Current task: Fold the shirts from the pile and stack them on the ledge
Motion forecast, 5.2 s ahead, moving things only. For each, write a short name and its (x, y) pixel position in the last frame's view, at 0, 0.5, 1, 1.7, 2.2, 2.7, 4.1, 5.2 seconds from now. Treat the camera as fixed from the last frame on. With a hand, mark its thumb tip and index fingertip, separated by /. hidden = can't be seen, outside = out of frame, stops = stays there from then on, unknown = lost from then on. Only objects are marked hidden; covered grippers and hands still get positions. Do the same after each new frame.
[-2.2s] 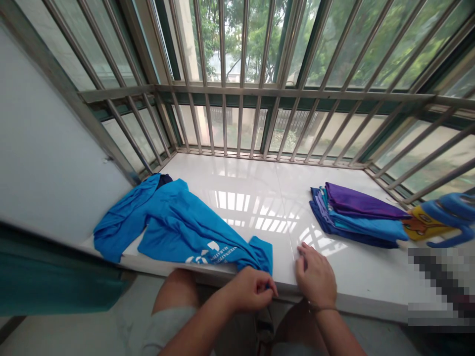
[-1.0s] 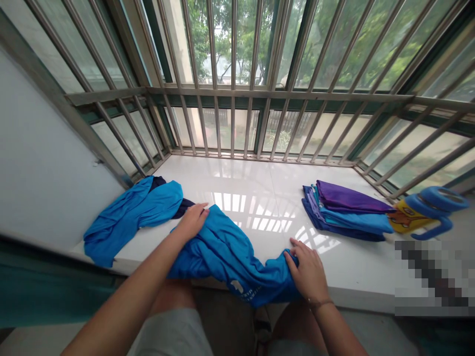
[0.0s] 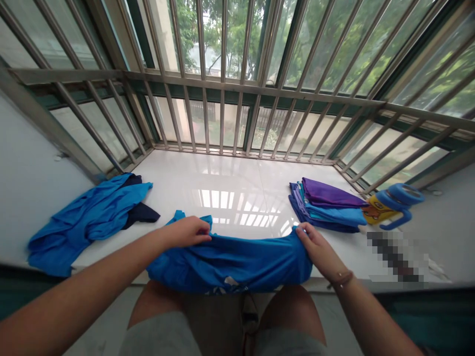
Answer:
blue T-shirt with white logos: (234, 262) (211, 210) (231, 257) (240, 258) (244, 276) (234, 252) (232, 247) (234, 244)
right hand: (295, 227)/(296, 235) (335, 185)/(331, 169) (316, 272)/(305, 265) (284, 246)/(284, 246) (343, 282)/(344, 274) (306, 190)/(308, 188) (299, 228)/(301, 230) (299, 239)/(299, 239)

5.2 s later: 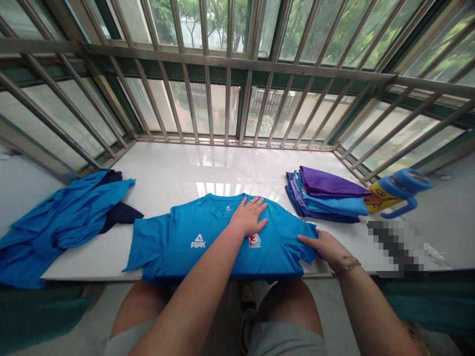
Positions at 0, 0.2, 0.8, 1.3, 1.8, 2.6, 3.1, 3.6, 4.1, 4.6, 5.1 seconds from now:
blue T-shirt with white logos: (226, 240) (227, 240) (219, 237) (218, 238) (218, 238) (215, 240) (222, 243) (222, 244) (226, 242) (228, 239) (230, 239)
left hand: (268, 219)/(268, 204) (268, 220)/(268, 204) (262, 211)/(267, 204) (266, 220)/(267, 204) (266, 219)/(267, 204) (260, 213)/(266, 203) (198, 220)/(205, 207) (130, 234)/(134, 237) (175, 258)/(183, 244) (194, 228)/(196, 211) (187, 206)/(182, 207)
right hand: (296, 233)/(295, 232) (300, 228)/(302, 228) (270, 264)/(259, 260) (294, 264)/(295, 266) (302, 259)/(298, 254) (263, 217)/(265, 204) (260, 214)/(267, 202) (260, 214)/(267, 202) (260, 214)/(266, 202) (260, 214)/(267, 202) (271, 203)/(271, 198)

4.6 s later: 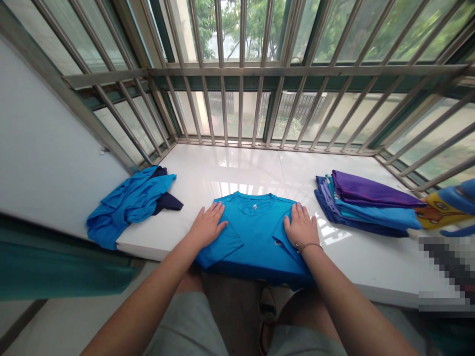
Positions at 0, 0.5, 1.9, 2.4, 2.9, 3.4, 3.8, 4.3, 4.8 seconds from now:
blue T-shirt with white logos: (254, 235) (255, 236) (259, 217) (257, 231) (257, 231) (258, 231) (258, 232) (256, 232) (265, 229)
left hand: (224, 221)/(226, 206) (217, 201)/(213, 202) (221, 161)/(219, 162) (210, 220)/(210, 221) (224, 201)/(213, 211) (231, 230)/(231, 234) (231, 210)/(232, 213) (223, 192)/(218, 191) (214, 192)/(215, 191)
right hand: (287, 215)/(294, 205) (299, 206)/(299, 201) (313, 168)/(317, 169) (311, 240)/(313, 243) (302, 225)/(314, 236) (303, 228)/(318, 240) (303, 210)/(312, 219) (300, 203)/(301, 203) (324, 196)/(321, 194)

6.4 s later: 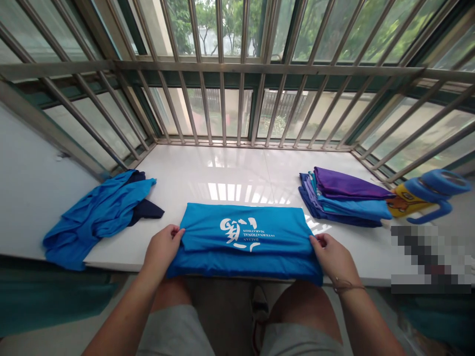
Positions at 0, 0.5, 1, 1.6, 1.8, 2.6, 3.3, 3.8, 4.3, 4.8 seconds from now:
blue T-shirt with white logos: (245, 241) (244, 243) (246, 243) (246, 242) (243, 242) (247, 250) (246, 237) (263, 236) (234, 233) (229, 236)
left hand: (182, 230)/(180, 235) (177, 231)/(174, 228) (202, 252)/(202, 255) (185, 268)/(188, 258) (170, 268)/(166, 276) (169, 266)/(170, 273) (189, 259)/(192, 244) (199, 254)/(207, 245) (198, 247)/(206, 234) (191, 244)/(203, 236)
right hand: (310, 237)/(313, 243) (314, 240)/(317, 250) (298, 253)/(295, 253) (314, 268)/(316, 272) (309, 278)/(317, 295) (326, 266)/(320, 273) (303, 251)/(317, 254) (322, 226)/(323, 219) (193, 245)/(188, 243) (192, 271)/(188, 275)

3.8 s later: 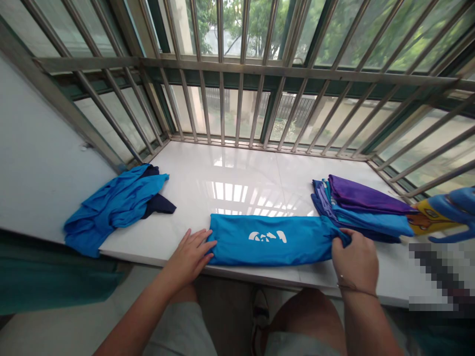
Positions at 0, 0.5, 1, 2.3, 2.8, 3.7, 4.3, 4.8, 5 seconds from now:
blue T-shirt with white logos: (273, 240) (245, 235) (240, 237) (241, 238) (241, 238) (238, 240) (267, 243) stops
left hand: (209, 253)/(217, 244) (208, 245)/(216, 233) (201, 242)/(213, 234) (201, 233)/(207, 232) (209, 235)/(214, 230) (203, 237)/(213, 231) (205, 236)/(209, 231) stops
right hand: (337, 236)/(338, 230) (205, 243)/(200, 240) (204, 268)/(199, 272) (207, 255)/(204, 251) (203, 267)/(206, 270) (245, 271)/(242, 251) (300, 272)/(294, 269) (250, 284)/(244, 260) (257, 275)/(245, 263)

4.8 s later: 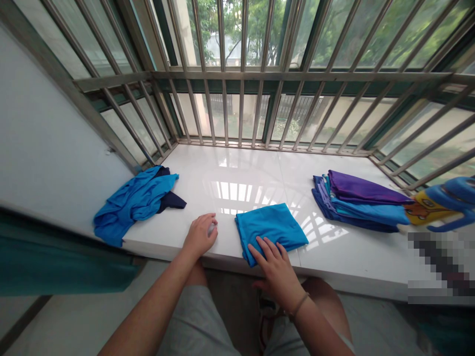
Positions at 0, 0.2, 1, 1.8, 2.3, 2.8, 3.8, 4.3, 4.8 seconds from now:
blue T-shirt with white logos: (270, 232) (270, 233) (280, 255) (292, 257) (374, 155) (371, 196) stops
left hand: (213, 227)/(216, 225) (213, 228)/(216, 225) (212, 228)/(216, 226) (212, 228)/(215, 226) (212, 227)/(215, 226) (212, 228)/(216, 226) (179, 217)/(180, 213) (134, 199)/(129, 203) unknown
right hand: (255, 269)/(249, 247) (261, 261)/(250, 250) (297, 288)/(295, 275) (306, 249)/(297, 248) (392, 161)/(385, 165) (360, 202)/(366, 206) (320, 237)/(316, 234) (321, 237)/(317, 235) unknown

